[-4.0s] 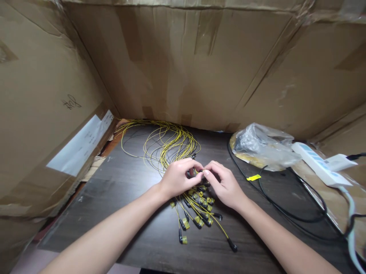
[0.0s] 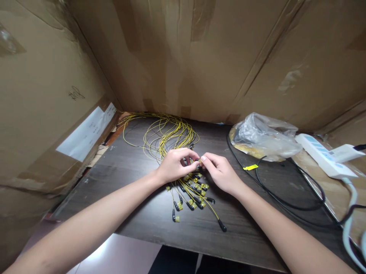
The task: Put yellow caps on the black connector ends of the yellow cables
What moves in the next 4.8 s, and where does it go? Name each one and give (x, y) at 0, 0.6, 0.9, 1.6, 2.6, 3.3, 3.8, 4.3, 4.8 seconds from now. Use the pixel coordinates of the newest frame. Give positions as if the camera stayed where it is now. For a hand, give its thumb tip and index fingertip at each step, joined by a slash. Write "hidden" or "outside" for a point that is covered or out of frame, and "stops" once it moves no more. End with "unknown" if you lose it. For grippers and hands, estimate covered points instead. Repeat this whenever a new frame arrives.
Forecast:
right hand: (201, 157)/(205, 169) (200, 158)/(201, 167) (199, 159)/(200, 161) (200, 157)/(201, 168) (202, 158)/(202, 165) (201, 158)/(201, 165) (202, 156)/(204, 169) (200, 155)/(203, 167) (201, 158)/(201, 164)

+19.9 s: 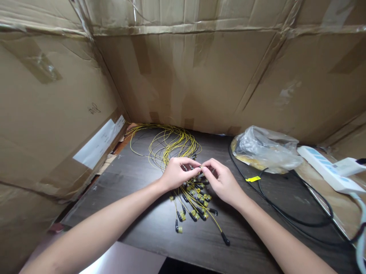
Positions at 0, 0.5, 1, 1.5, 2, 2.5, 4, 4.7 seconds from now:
right hand: (202, 167)/(201, 171) (202, 168)/(200, 170) (203, 165)/(206, 178) (203, 167)/(203, 177) (203, 167)/(202, 173) (202, 169)/(198, 168) (203, 165)/(199, 169) (203, 164)/(205, 177)

